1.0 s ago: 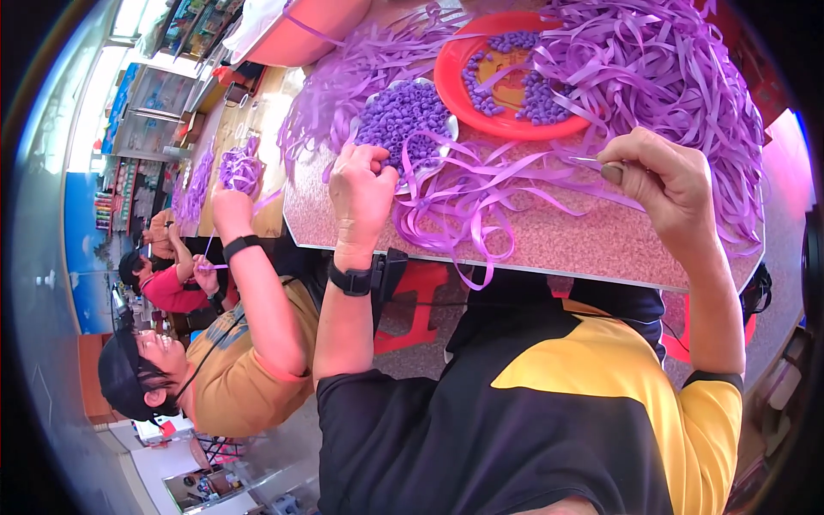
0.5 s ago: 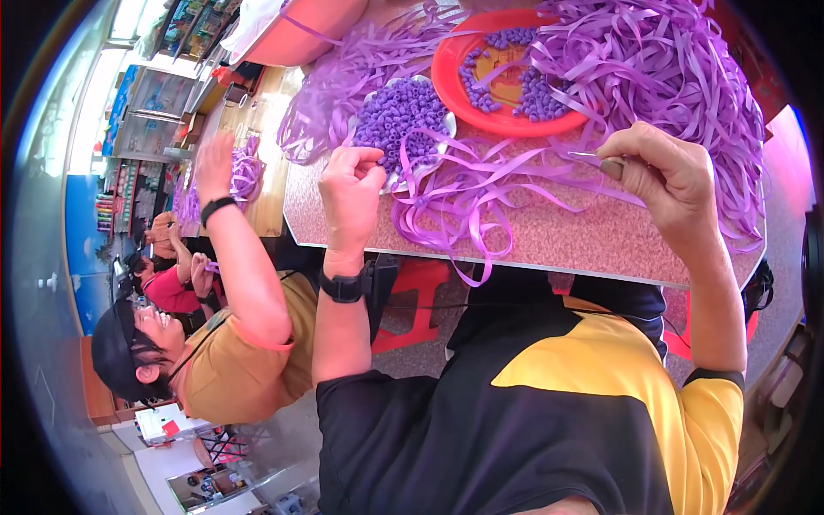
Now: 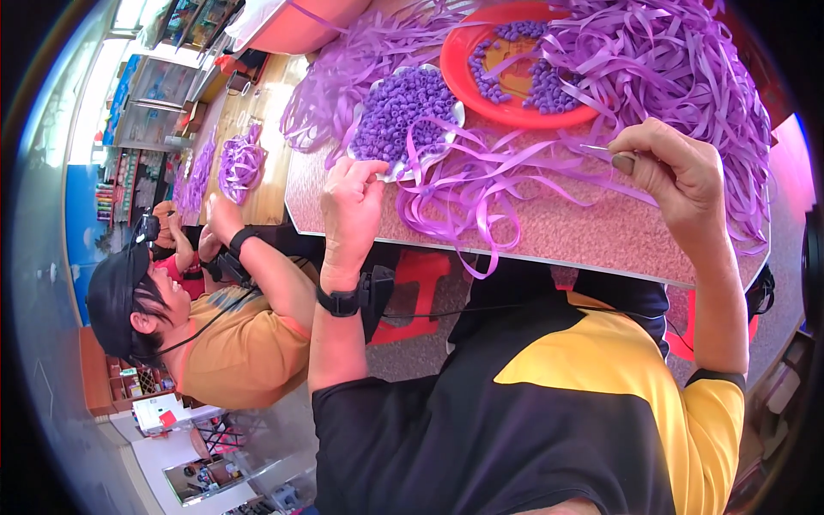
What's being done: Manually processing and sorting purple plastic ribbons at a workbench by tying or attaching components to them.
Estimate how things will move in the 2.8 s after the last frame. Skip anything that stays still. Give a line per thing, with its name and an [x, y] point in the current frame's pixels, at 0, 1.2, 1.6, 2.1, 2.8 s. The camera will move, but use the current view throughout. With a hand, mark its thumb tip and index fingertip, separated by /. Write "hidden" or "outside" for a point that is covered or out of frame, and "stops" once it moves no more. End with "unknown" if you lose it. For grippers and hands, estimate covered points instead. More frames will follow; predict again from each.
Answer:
thin metal needle tool: [597, 149] [587, 158] [636, 149] [687, 142] [681, 151]
small purple bead: [381, 176] [572, 154] hidden hidden hidden
single purple ribbon: [615, 187] [615, 187] [615, 187] [642, 197] [649, 202]
left hand: [382, 184]/[380, 171] [553, 155]/[564, 141] [577, 158]/[583, 140] [637, 200]/[640, 184] [639, 207]/[639, 198]
right hand: [621, 160]/[620, 148] [636, 175]/[612, 159] [663, 168]/[647, 137] [702, 165]/[697, 152] [697, 176]/[694, 161]

